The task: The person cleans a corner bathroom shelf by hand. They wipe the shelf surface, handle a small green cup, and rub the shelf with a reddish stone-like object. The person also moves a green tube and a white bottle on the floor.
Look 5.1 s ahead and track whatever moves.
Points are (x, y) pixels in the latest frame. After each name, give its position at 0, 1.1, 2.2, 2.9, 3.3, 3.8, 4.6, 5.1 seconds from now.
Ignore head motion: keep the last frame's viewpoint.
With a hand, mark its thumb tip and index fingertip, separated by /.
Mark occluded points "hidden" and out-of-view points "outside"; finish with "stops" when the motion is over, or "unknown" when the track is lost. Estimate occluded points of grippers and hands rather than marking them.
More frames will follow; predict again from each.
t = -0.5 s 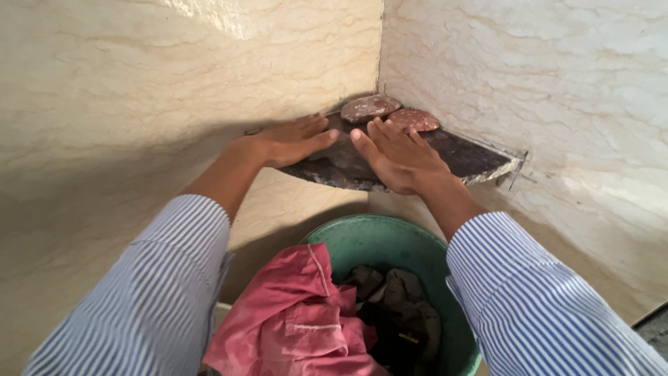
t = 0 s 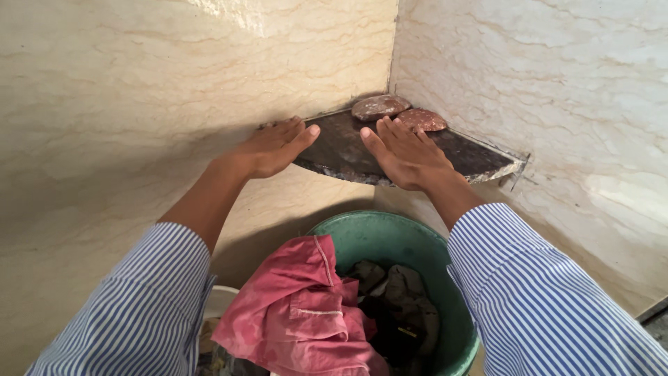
left hand: (312, 131)/(295, 120) (277, 163)/(317, 145) (283, 136)/(282, 139) (278, 136)/(270, 140) (276, 130)/(269, 138) (281, 132)/(281, 135) (277, 136)/(273, 144) (267, 131)/(270, 142)
right hand: (366, 134)/(383, 121) (365, 141)/(378, 130) (341, 171)/(319, 141) (439, 165)/(439, 141) (368, 166)/(358, 143) (372, 184)/(372, 146) (445, 191)/(495, 169) (448, 160)/(422, 130)

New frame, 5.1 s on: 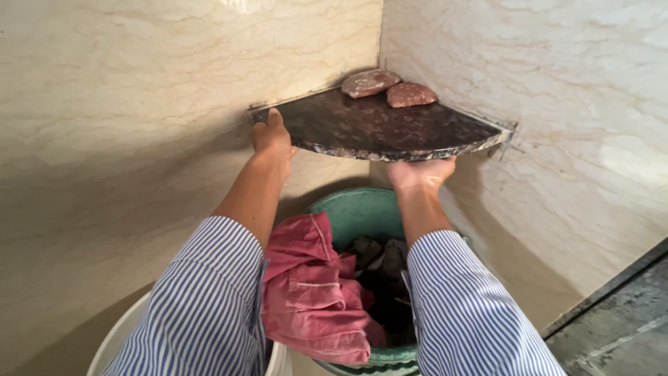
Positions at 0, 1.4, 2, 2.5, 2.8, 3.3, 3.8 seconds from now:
left hand: (273, 109)/(277, 120) (278, 105)/(286, 121) (284, 96)/(288, 112) (245, 158)/(266, 187) (137, 203)/(173, 229) (59, 356)/(81, 371) outside
right hand: (454, 135)/(428, 105) (438, 133)/(419, 107) (372, 164)/(336, 155) (255, 215)/(231, 227) (196, 257)/(186, 282) outside outside

